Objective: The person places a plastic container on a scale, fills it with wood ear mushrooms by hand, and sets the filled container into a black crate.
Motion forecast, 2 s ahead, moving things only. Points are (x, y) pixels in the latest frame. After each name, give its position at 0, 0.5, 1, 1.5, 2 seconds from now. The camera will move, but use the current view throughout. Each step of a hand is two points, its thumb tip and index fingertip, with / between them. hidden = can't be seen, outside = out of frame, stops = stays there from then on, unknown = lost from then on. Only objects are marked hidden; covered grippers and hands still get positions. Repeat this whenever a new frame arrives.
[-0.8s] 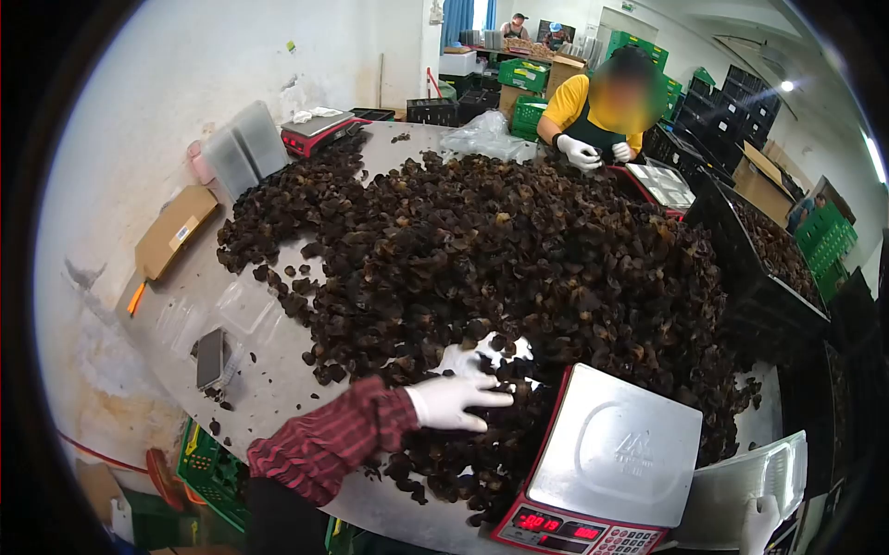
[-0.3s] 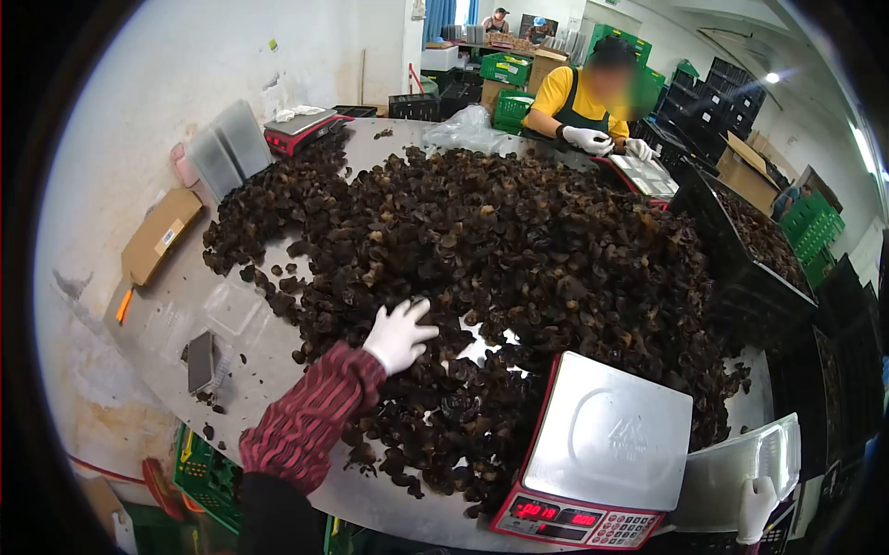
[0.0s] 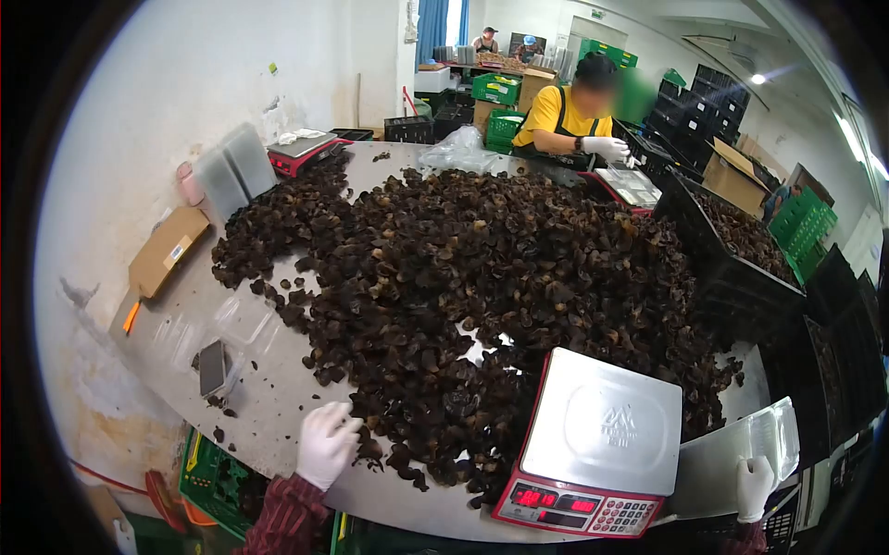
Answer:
left hand: (352, 439)/(354, 420) (317, 448)/(310, 430) (317, 450)/(311, 431) (316, 450)/(311, 433) (454, 350)/(456, 334)

